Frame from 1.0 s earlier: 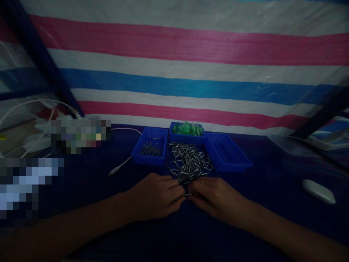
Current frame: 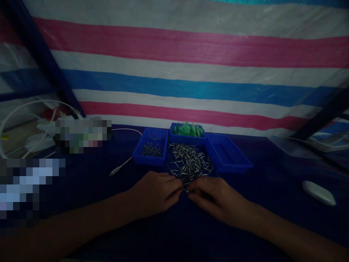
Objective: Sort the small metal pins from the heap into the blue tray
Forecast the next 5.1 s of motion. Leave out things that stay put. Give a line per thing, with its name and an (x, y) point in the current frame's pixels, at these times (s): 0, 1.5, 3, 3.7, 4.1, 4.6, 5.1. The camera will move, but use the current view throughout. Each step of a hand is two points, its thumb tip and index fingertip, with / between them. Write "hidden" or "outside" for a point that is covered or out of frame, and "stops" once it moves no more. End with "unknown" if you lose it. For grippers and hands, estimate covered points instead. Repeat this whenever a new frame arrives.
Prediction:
left hand: (180, 191)/(178, 192) (162, 202)/(171, 200) (174, 173)/(180, 169) (176, 176)/(181, 173) (177, 173)/(176, 175) (176, 175)/(175, 174) (180, 175)/(180, 174)
right hand: (191, 198)/(188, 196) (193, 183)/(186, 171) (191, 183)/(185, 173) (197, 183)/(193, 181) (195, 184)/(191, 181) stops

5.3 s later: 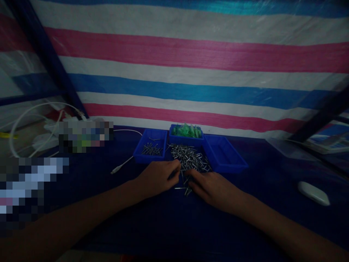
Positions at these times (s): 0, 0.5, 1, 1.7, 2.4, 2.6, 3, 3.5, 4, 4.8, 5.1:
small metal pin: hidden hidden hidden (183, 191) (183, 196) (183, 199) (184, 198) (184, 192) (187, 194) (183, 191) (181, 192)
left hand: (178, 174)/(178, 173) (170, 185)/(170, 185) (156, 194)/(157, 197) (179, 189)/(184, 192) (177, 197)/(180, 199) (177, 202)/(178, 204) (179, 204)/(175, 205) (179, 197)/(180, 199) (185, 197)/(188, 196) (181, 196)/(178, 197) (183, 197)/(179, 196)
right hand: (191, 184)/(187, 179) (193, 183)/(187, 178) (194, 185)/(191, 184) (188, 196)/(191, 200) (189, 202)/(193, 206) (189, 202)/(190, 206) (188, 204)/(187, 205) (189, 195)/(187, 196) (188, 195)/(192, 202) (186, 198)/(187, 200) (188, 194)/(189, 198)

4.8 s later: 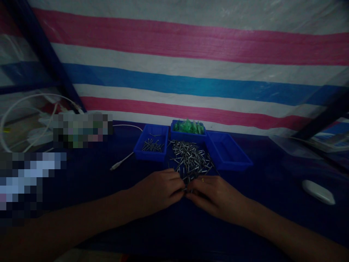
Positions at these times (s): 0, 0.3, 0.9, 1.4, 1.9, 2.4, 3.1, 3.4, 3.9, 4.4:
left hand: (184, 194)/(181, 195) (186, 196)/(181, 194) (190, 194)/(192, 189) (184, 191)/(184, 192) (155, 142)/(149, 144) (166, 180)/(164, 180) (168, 180)/(166, 180) (168, 180)/(166, 180) (167, 180)/(165, 180) (172, 180)/(168, 182)
right hand: (189, 196)/(190, 198) (192, 193)/(192, 197) (192, 192)/(195, 198) (196, 187)/(196, 191) (194, 185)/(191, 185) (194, 167)/(191, 167) (185, 153)/(185, 154) (183, 152)/(182, 154) (182, 156)/(182, 156) (199, 161)/(199, 162)

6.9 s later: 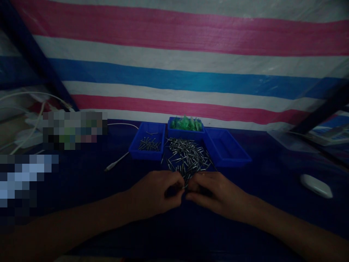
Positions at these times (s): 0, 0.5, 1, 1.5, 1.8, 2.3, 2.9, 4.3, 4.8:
small metal pin: (183, 188) (185, 185) (187, 190) (185, 189) (186, 197) (187, 185) (184, 183) hidden hidden
left hand: (179, 192)/(182, 191) (181, 189)/(182, 189) (188, 195)/(189, 192) (182, 196)/(179, 198) (182, 205)/(179, 207) (184, 189)/(185, 186) (180, 182)/(184, 179) unknown
right hand: (188, 198)/(191, 196) (191, 187)/(191, 190) (189, 193)/(191, 200) (192, 193)/(189, 194) (193, 199)/(192, 203) (191, 191)/(192, 195) (190, 191)/(188, 189) (179, 152)/(180, 152) (183, 150)/(183, 151)

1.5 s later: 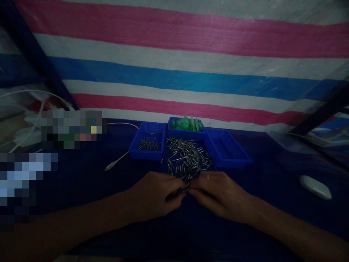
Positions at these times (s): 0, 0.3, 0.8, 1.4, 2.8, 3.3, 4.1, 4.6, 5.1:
small metal pin: (185, 189) (186, 196) (187, 185) (184, 183) hidden hidden hidden hidden hidden
left hand: (182, 196)/(179, 198) (182, 205)/(179, 206) (184, 189)/(185, 185) (181, 181)/(184, 179) unknown
right hand: (192, 192)/(189, 194) (193, 199)/(192, 203) (191, 191)/(192, 195) (190, 190)/(188, 189) (179, 151)/(180, 152) (184, 150)/(183, 151) (195, 189)/(193, 193) (195, 185)/(195, 190) (196, 182)/(196, 189)

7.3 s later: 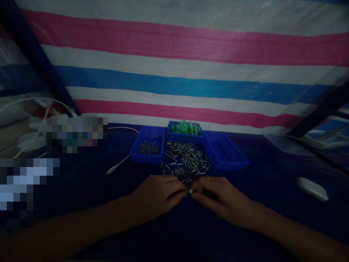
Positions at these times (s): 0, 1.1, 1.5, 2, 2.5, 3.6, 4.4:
left hand: (184, 193)/(184, 194) (183, 195)/(182, 196) (182, 195)/(176, 196) (181, 195)/(175, 197) (185, 199)/(183, 198) (148, 147)/(147, 147) (171, 210)/(167, 206)
right hand: (193, 196)/(193, 198) (193, 200)/(188, 195) (192, 202)/(189, 195) (193, 201)/(191, 197) (193, 200)/(193, 202) (172, 154)/(172, 156) (184, 160)/(181, 163)

